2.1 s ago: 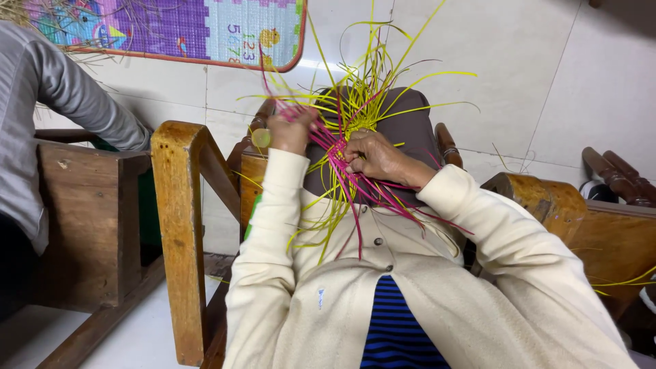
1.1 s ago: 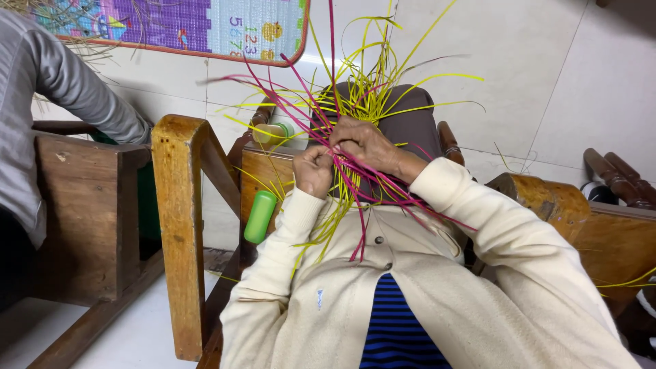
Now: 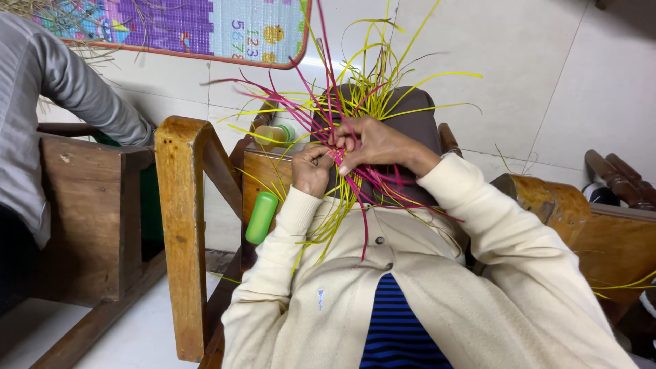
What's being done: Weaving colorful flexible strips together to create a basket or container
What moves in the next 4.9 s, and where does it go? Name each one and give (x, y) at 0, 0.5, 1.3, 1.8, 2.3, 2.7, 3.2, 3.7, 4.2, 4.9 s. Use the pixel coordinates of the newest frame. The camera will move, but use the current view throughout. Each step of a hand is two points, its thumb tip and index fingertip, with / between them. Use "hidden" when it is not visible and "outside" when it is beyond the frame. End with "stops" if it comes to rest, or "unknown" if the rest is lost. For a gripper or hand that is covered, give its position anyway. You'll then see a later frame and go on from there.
left hand: (333, 154)/(336, 150) (333, 153)/(334, 150) (333, 150)/(337, 147) (335, 149)/(338, 142) (334, 149)/(341, 150) (337, 147)/(339, 143) (335, 149)/(340, 144) (345, 147)/(342, 145) (343, 149)/(348, 150) (344, 140)/(344, 141)
right hand: (339, 174)/(335, 147) (335, 152)/(337, 145) (339, 149)/(343, 153) (339, 143)/(340, 139) (346, 149)/(351, 152) (342, 137)/(342, 134) (342, 149)/(337, 151) (339, 120)/(340, 128) (356, 175)/(365, 172) (354, 155)/(359, 140)

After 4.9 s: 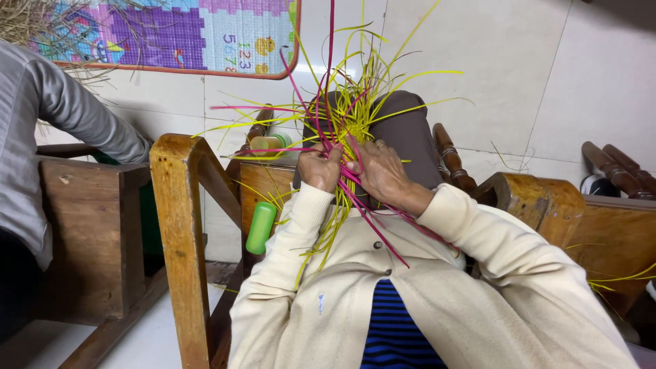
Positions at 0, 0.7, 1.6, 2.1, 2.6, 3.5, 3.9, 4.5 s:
left hand: (338, 148)/(338, 149) (331, 152)/(330, 150) (330, 152)/(329, 148) (328, 154)/(328, 154) (330, 146)/(328, 150) (335, 132)/(319, 139) (333, 132)/(316, 139) (340, 131)/(321, 141)
right hand: (347, 163)/(352, 147) (345, 138)/(340, 116) (337, 122)/(343, 122) (316, 145)/(322, 134) (343, 143)/(349, 138) (366, 158)/(359, 160) (372, 153)/(374, 146) (374, 157)/(372, 152)

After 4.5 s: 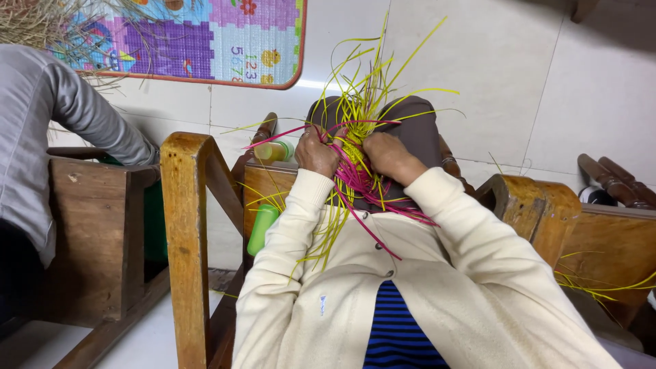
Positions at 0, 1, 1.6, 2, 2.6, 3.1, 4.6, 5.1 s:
yellow and pink woven strip basket: (351, 153) (343, 154) (352, 155) (337, 154) (344, 157) stops
left hand: (342, 132)/(324, 141) (279, 77)/(276, 85) (340, 140)/(341, 147) (318, 150)/(319, 154) (326, 155)/(328, 161) (331, 150)/(328, 151) (331, 151)/(319, 121) (330, 146)/(324, 140)
right hand: (374, 160)/(373, 155) (351, 164)/(351, 139) (360, 146)/(359, 131) (375, 175)/(369, 175) (373, 153)/(365, 153) (368, 180)/(363, 170) (333, 135)/(332, 136) (332, 138)/(333, 142)

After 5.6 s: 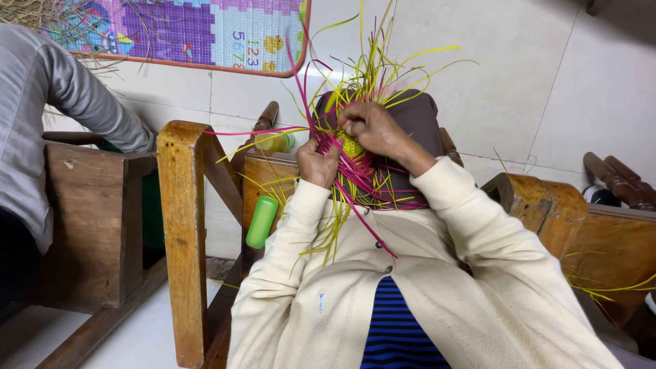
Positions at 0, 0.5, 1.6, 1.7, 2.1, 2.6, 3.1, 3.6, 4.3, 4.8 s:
left hand: (344, 139)/(335, 148) (336, 146)/(338, 147) (334, 136)/(332, 139) (337, 137)/(333, 140) (335, 137)/(332, 144) (326, 131)/(330, 147) (336, 138)/(332, 142) (338, 144)/(344, 135) (347, 138)/(336, 141) (326, 146)/(332, 147)
right hand: (346, 128)/(340, 127) (340, 137)/(340, 134) (344, 126)/(339, 129) (341, 125)/(337, 128) (342, 124)/(334, 125) (343, 121)/(339, 124) (336, 130)/(342, 126) (339, 140)/(339, 139) (281, 214)/(275, 219) (348, 151)/(343, 141)

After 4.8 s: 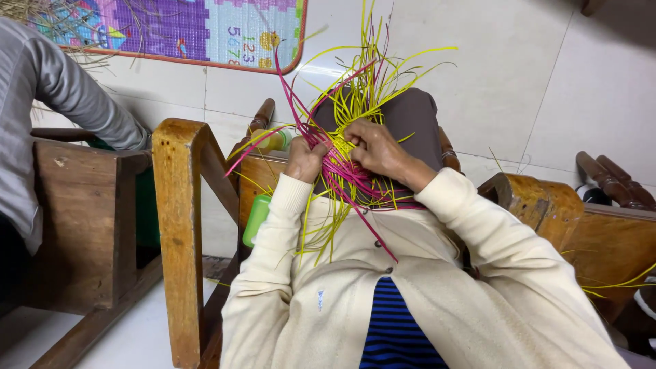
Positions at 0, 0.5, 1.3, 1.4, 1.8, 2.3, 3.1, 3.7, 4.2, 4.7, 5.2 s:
left hand: (325, 146)/(332, 147) (329, 150)/(334, 150) (329, 145)/(331, 151) (336, 159)/(336, 147) (331, 144)/(332, 146) (337, 142)/(334, 151) (333, 135)/(333, 141) (334, 136)/(333, 145) (343, 148)/(344, 147) (328, 149)/(330, 151) (320, 161)/(321, 158)
right hand: (348, 151)/(344, 141) (317, 120)/(312, 123) (346, 148)/(344, 153) (343, 131)/(343, 136) (334, 139)/(339, 134) (346, 133)/(347, 136) (347, 149)/(352, 151) (355, 180)/(350, 192) (350, 149)/(336, 131) (345, 149)/(338, 132) (340, 155)/(334, 146)

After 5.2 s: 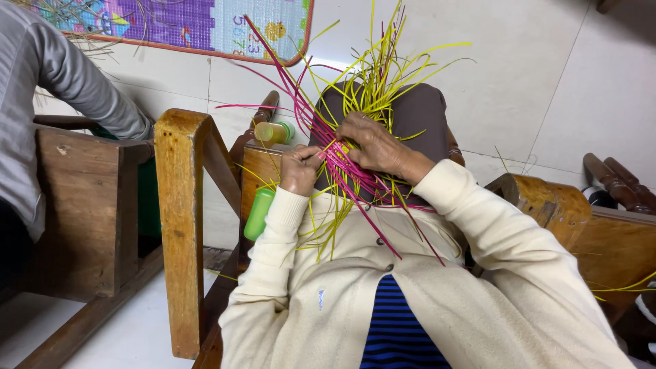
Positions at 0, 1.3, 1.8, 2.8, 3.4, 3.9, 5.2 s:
left hand: (325, 155)/(326, 151) (322, 149)/(325, 148) (323, 152)/(327, 147) (323, 152)/(330, 151) (328, 150)/(329, 151) (329, 147)/(334, 147) (336, 144)/(342, 144)
right hand: (345, 149)/(339, 140) (342, 151)/(332, 150) (342, 150)/(328, 145) (333, 152)/(329, 142) (322, 150)/(321, 145) (338, 157)/(335, 159) (329, 125)/(326, 131)

